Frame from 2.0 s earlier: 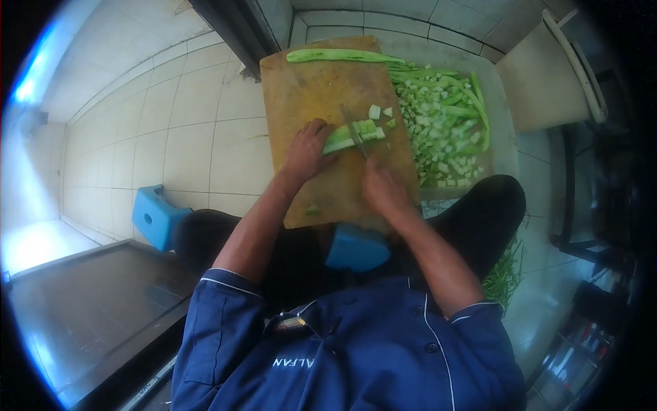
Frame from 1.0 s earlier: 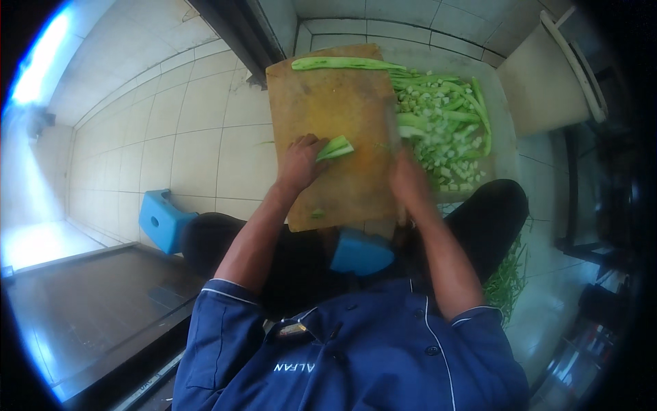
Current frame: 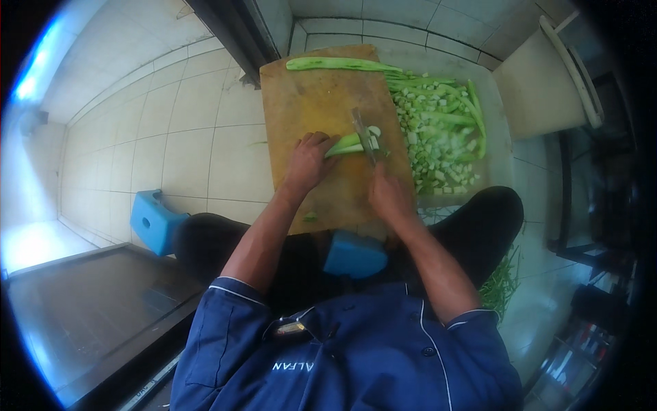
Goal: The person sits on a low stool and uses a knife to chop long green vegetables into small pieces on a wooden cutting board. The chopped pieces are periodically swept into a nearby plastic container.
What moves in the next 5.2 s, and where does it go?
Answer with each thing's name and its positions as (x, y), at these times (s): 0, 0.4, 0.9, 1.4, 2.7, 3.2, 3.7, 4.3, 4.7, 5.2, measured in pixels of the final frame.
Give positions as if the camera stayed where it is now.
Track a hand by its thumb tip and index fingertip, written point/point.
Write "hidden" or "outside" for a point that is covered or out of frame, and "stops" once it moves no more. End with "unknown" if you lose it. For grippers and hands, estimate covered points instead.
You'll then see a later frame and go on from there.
kitchen knife with wooden handle: (368, 146) (360, 144) (348, 147) (335, 158) (420, 131) (390, 135) (363, 127) (341, 89) (330, 78) (331, 84)
split peeled green gourd: (342, 146) (340, 144) (332, 147) (319, 149) hidden hidden hidden hidden hidden hidden
long peeled green gourd: (342, 63) (342, 63) (342, 63) (342, 63) (342, 63) (332, 74) (332, 116) (337, 116) (338, 120) (339, 122)
left hand: (338, 157)/(339, 136) (334, 159)/(336, 136) (324, 163)/(322, 142) (317, 161)/(313, 146) (309, 100)/(306, 82) (317, 93)/(317, 70) (342, 137)/(323, 115) (344, 139)/(328, 114) stops
right hand: (375, 179)/(382, 170) (367, 182)/(374, 171) (357, 187)/(363, 172) (351, 190)/(355, 180) (410, 150)/(415, 147) (392, 153)/(394, 153) (367, 137)/(368, 139) (346, 102)/(351, 102) (336, 99)/(339, 99) (337, 113)/(340, 106)

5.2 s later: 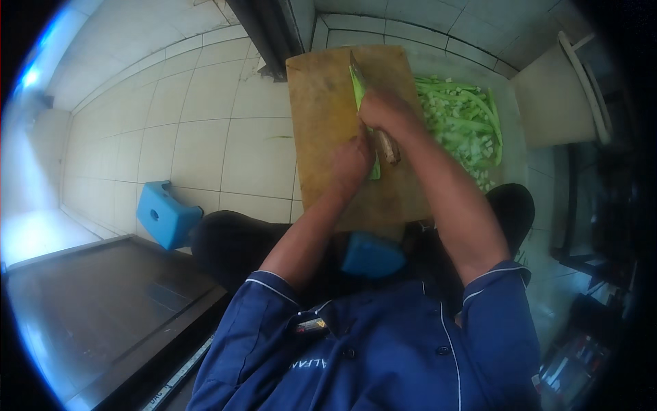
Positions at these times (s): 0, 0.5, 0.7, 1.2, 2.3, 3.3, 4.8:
kitchen knife with wooden handle: (362, 84) (364, 91) (371, 104) (375, 134) (376, 166) (443, 126) (413, 141)
long peeled green gourd: (366, 123) (367, 122) (368, 119) (364, 122) (367, 124) (363, 139) (358, 135)
left hand: (371, 141)/(359, 116) (368, 141)/(357, 116) (369, 140)/(358, 115) (368, 140)/(354, 115) (369, 140)/(355, 119) (342, 157)/(357, 130) (347, 149)/(363, 123)
right hand: (368, 114)/(369, 107) (367, 116)/(373, 114) (373, 126)/(377, 127) (379, 153)/(383, 154) (378, 200)/(385, 192) (444, 145)/(449, 145) (423, 170)/(426, 167)

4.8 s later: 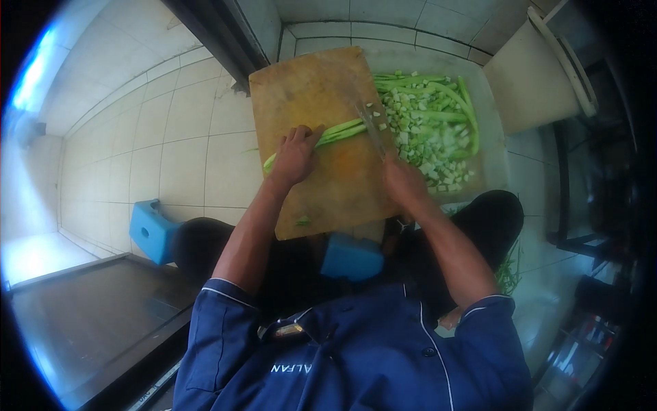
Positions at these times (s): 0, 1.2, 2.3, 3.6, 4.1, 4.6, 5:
kitchen knife with wooden handle: (376, 138) (351, 143) (362, 128) (344, 138) (354, 132) stops
long peeled green gourd: (320, 139) (305, 142) (324, 137) (300, 146) (321, 139) stops
left hand: (311, 153)/(324, 126) (311, 153)/(319, 125) (322, 148)/(324, 130) (304, 160)/(296, 131) (323, 151)/(316, 130) stops
right hand: (389, 166)/(393, 162) (366, 177)/(371, 164) (373, 167)/(379, 161) (364, 173)/(367, 165) (368, 163)/(373, 159) (365, 162)/(371, 158) (362, 168)/(367, 162)

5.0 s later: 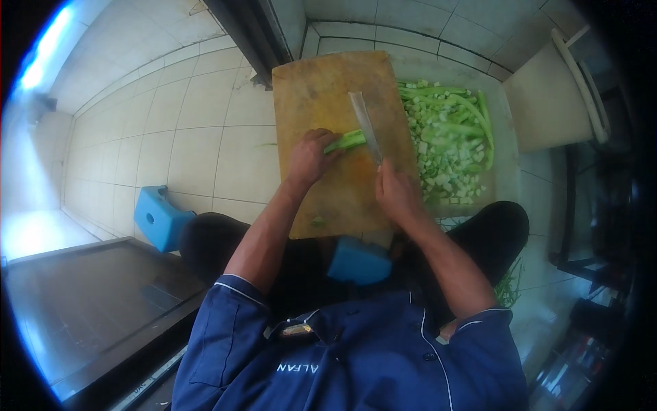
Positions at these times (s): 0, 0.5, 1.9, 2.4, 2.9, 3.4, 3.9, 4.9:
kitchen knife with wooden handle: (370, 137) (361, 145) (346, 157) (342, 162) (427, 136) (543, 156) (544, 160) (545, 152)
long peeled green gourd: (343, 142) (337, 144) (328, 148) (326, 150) hidden hidden hidden hidden
left hand: (341, 152)/(336, 137) (340, 152)/(333, 139) (329, 156)/(324, 141) (324, 155)/(318, 145) (357, 145)/(351, 133) (390, 106)/(375, 83) (450, 138)/(442, 104) (463, 157)/(462, 127)
right hand: (379, 175)/(384, 170) (373, 183)/(377, 176) (363, 187)/(367, 181) (359, 196)/(363, 188) (425, 153)/(430, 150) (549, 158)/(539, 150) stops

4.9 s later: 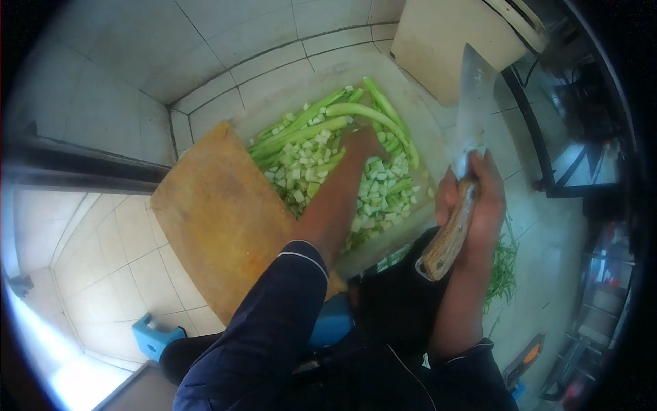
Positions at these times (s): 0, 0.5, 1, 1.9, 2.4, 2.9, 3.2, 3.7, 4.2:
kitchen knife with wooden handle: (468, 152) (472, 152) (466, 146) (450, 132) (448, 132) (416, 132) (406, 128) (355, 152) (248, 248)
bunch of long peeled green gourds: (298, 129) (298, 129) (298, 129) (320, 97) (154, 124) (189, 167) stops
long peeled green gourd: hidden (343, 163) (342, 156) (310, 110) (132, 152) (204, 174) (204, 185) (244, 235) (263, 249)
left hand: (384, 160)/(369, 125) (392, 162)/(377, 118) (388, 164)/(374, 133) (357, 88)/(337, 72) (95, 86)/(109, 80) (237, 157)/(230, 130) (241, 170)/(240, 144) (234, 203)/(213, 188) (235, 233)/(208, 222)
right hand: (482, 153)/(461, 152) (485, 153)/(466, 157) (478, 148)/(458, 148) (459, 137)/(443, 139) (455, 133)/(442, 137) (425, 131)/(414, 132) (413, 135)/(402, 134) (355, 166)/(354, 153) (261, 260)/(269, 252)

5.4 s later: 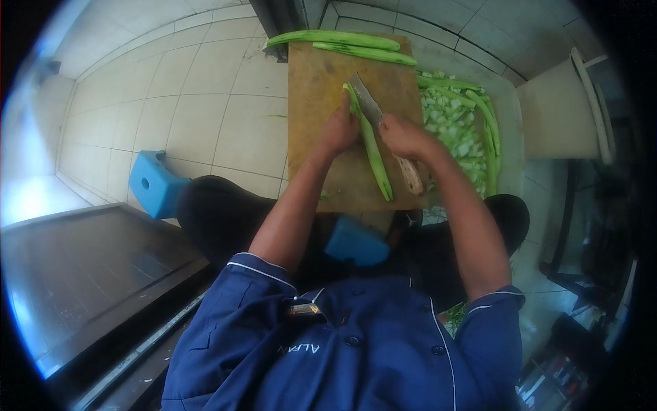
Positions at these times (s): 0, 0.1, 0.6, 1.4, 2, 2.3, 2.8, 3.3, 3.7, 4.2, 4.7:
kitchen knife with wooden handle: (374, 115) (372, 115) (379, 150) (394, 169) (457, 135) (435, 124) (421, 128) (426, 135) (417, 142) (406, 145) (398, 144)
long peeled green gourd: (370, 142) (370, 141) (370, 141) (368, 139) (371, 134) (366, 130) (364, 132) (363, 137) (360, 137) (354, 138) (351, 139)
left hand: (356, 115)/(342, 89) (356, 116)/(342, 88) (351, 114)/(340, 87) (346, 123)/(346, 91) (372, 143)/(378, 130) (370, 136)/(370, 121) (373, 140)/(378, 124) (374, 145)/(379, 131) (376, 145)/(380, 132) (378, 143)/(382, 131) (379, 147)/(384, 129)
right hand: (381, 127)/(386, 129) (380, 131)/(384, 132) (390, 176)/(395, 173) (404, 193)/(407, 188) (460, 149)/(457, 152) (438, 146)/(442, 147) (429, 156)/(433, 155) (428, 163)/(433, 164) (420, 176)/(425, 169) (408, 176)/(414, 166) (401, 178)/(408, 168)

